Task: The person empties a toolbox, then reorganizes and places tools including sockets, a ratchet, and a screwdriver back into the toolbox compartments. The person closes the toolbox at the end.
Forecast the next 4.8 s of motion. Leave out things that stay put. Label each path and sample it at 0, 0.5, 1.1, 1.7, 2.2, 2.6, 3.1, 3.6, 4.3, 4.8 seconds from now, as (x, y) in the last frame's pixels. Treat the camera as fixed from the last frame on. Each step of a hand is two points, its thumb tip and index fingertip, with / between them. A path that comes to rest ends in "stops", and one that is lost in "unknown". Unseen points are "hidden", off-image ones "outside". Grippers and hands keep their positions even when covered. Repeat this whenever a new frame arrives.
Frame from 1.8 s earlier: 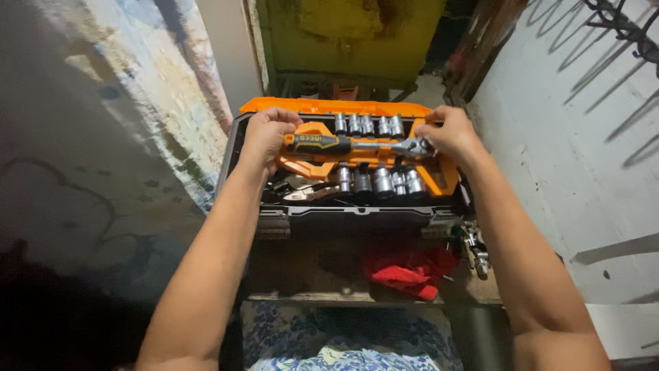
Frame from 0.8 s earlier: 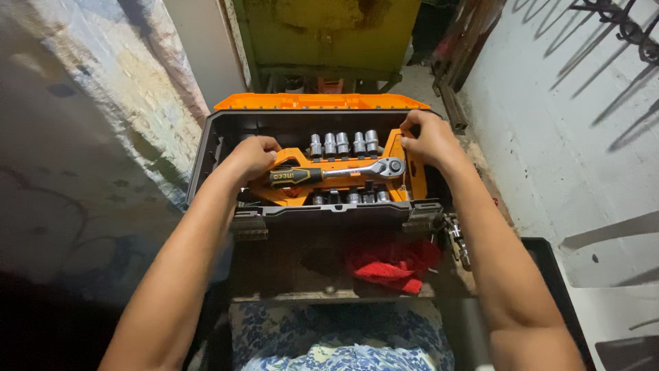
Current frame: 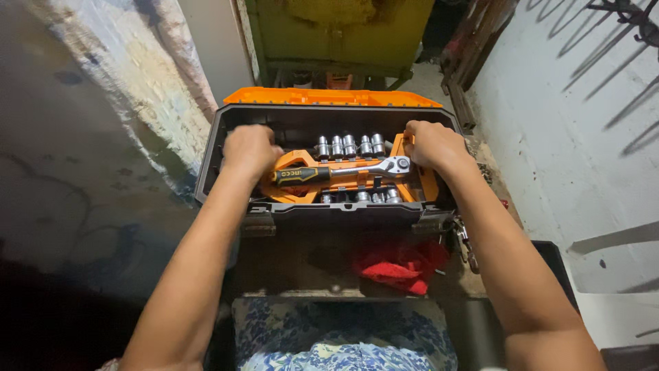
left hand: (278, 148)/(271, 142) (263, 157)/(271, 153) (273, 161)/(275, 159) (267, 171)/(257, 162) (260, 164)/(254, 152) (263, 169)/(259, 156) (259, 158)/(246, 146) (256, 149)/(246, 143) (310, 150)/(304, 140) (323, 171)/(320, 162)
right hand: (409, 150)/(409, 134) (409, 148)/(410, 132) (307, 161)/(301, 145) (282, 157)/(285, 153) (285, 161)/(289, 158) (287, 160)/(290, 156) (288, 158)/(291, 153) (287, 158)/(286, 152) (374, 132)/(377, 126) (411, 153)/(406, 141)

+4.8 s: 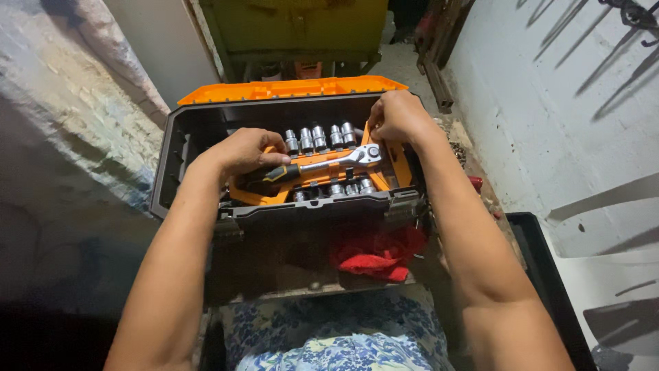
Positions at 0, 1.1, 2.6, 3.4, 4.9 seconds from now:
black plastic toolbox tray: (546, 283) (546, 283) (546, 283) (549, 289) (424, 105)
left hand: (288, 164)/(285, 155) (245, 136)/(243, 130) (318, 138)/(315, 124) (554, 244)/(571, 229) (383, 92)/(391, 58)
right hand: (379, 138)/(373, 125) (374, 114)/(375, 107) (410, 95)/(407, 91) (550, 218)/(547, 215) (380, 102)/(387, 73)

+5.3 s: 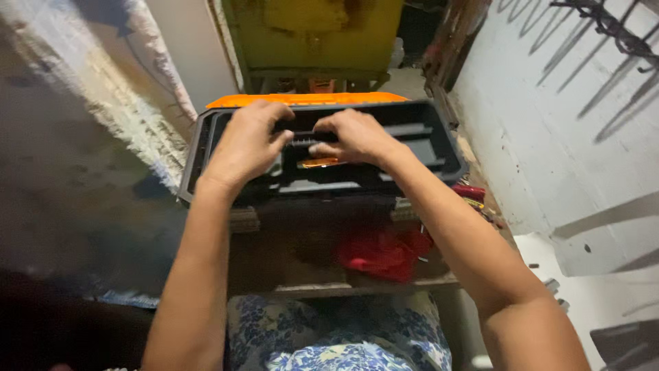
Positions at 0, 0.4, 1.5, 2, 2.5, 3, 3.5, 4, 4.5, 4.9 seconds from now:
orange socket set holder with ratchet and sockets: (319, 163) (319, 163) (319, 163) (319, 163) (319, 163) (335, 169) (326, 173) (329, 178) (323, 166) (323, 166)
black plastic toolbox tray: (327, 149) (316, 144) (319, 149) (330, 150) (330, 138) (341, 118) (339, 120) (341, 133) (341, 131) (333, 95)
left hand: (293, 135)/(289, 117) (300, 141)/(302, 130) (300, 148)/(293, 139) (318, 148)/(310, 137) (309, 137)/(296, 126) (303, 119)/(293, 112) (304, 122)/(295, 113) (308, 130)/(297, 126) (299, 126)/(293, 119) (274, 98)/(275, 88)
right hand: (313, 154)/(318, 132) (307, 152)/(312, 133) (403, 116)/(403, 97) (427, 119)/(408, 98) (439, 85)/(426, 88) (384, 132)/(379, 121) (385, 143)/(382, 121) (385, 143)/(385, 113) (398, 110)/(403, 104) (420, 89)/(420, 94)

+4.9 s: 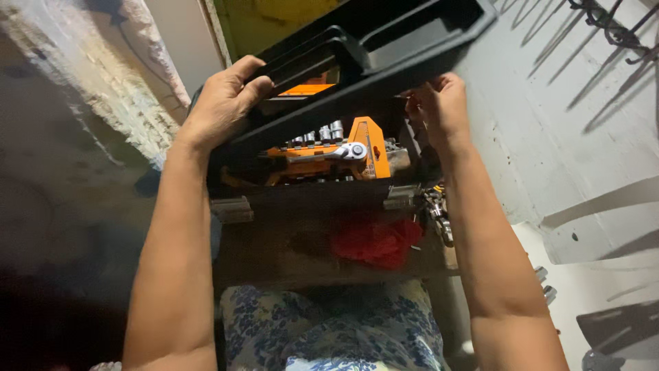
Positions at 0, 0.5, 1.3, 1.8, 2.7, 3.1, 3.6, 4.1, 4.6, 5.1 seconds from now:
black plastic toolbox tray: (324, 72) (332, 85) (321, 141) (318, 142) (309, 146) (306, 144) (307, 147) (309, 147) (314, 140) (314, 140)
left hand: (269, 81)/(270, 71) (304, 87)/(293, 70) (305, 135)/(294, 128) (302, 135)/(293, 126) (305, 135)/(298, 122) (304, 136)/(298, 125) (302, 139)/(298, 125) (305, 138)/(299, 124) (270, 100)/(264, 88) (215, 73)/(198, 82)
right hand: (417, 77)/(416, 83) (449, 82)/(441, 78) (403, 126)/(397, 114) (417, 117)/(417, 92) (423, 113)/(418, 104) (420, 113)/(415, 114) (419, 93)/(405, 107) (412, 105)/(408, 108) (419, 86)/(411, 100) (405, 83)/(408, 100)

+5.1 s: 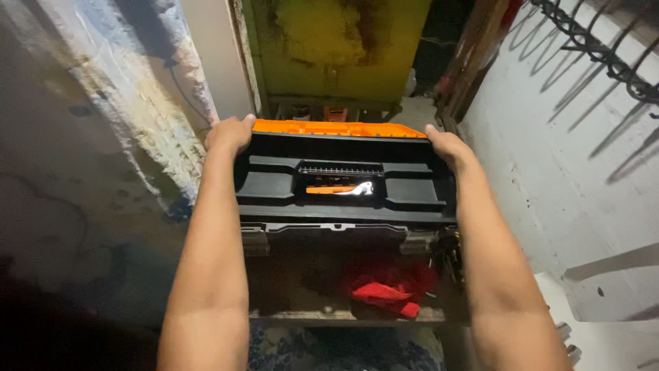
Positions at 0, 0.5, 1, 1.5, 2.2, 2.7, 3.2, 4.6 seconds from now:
black plastic toolbox tray: (340, 178) (340, 178) (340, 178) (356, 148) (366, 129) (338, 177) (337, 179) (342, 183)
left hand: (249, 114)/(232, 120) (250, 129)/(234, 128) (254, 122)/(230, 108) (255, 82)/(236, 57) (358, 167)/(350, 116) (304, 184)/(310, 161) (304, 187)/(314, 164) (311, 188)/(317, 165)
right hand: (429, 127)/(431, 142) (427, 130)/(426, 143) (361, 161)/(357, 146) (347, 144)/(351, 137) (379, 98)/(373, 99) (348, 173)/(341, 174) (392, 188)/(389, 169) (430, 156)/(431, 136)

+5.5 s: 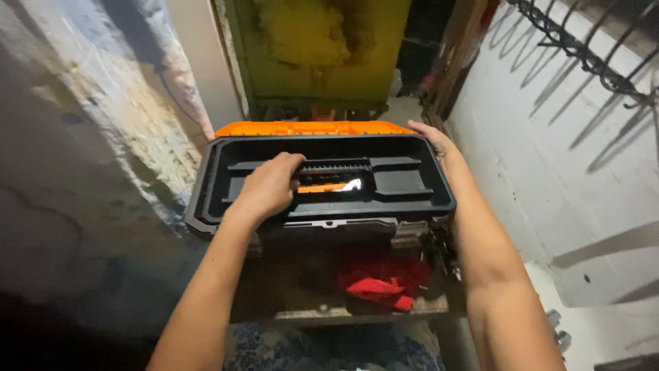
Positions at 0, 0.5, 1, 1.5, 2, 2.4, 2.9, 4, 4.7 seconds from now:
orange toolbox lid: (314, 128) (314, 107) (316, 77) (322, 69) (323, 73) (320, 98) (321, 145) (314, 169) (315, 165)
left hand: (296, 183)/(302, 160) (293, 178)/(302, 156) (292, 177)/(302, 150) (295, 177)/(304, 149) (297, 177)/(306, 146) (316, 154)/(315, 119) (327, 174)/(325, 139) (334, 236)/(318, 181) (329, 229)/(318, 182)
right hand: (411, 125)/(406, 136) (411, 131)/(417, 112) (410, 117)/(424, 93) (428, 88)/(407, 79) (477, 59)/(440, 43) (500, 96)/(454, 76) (490, 136)/(460, 118) (446, 172)/(445, 150) (443, 177)/(443, 152)

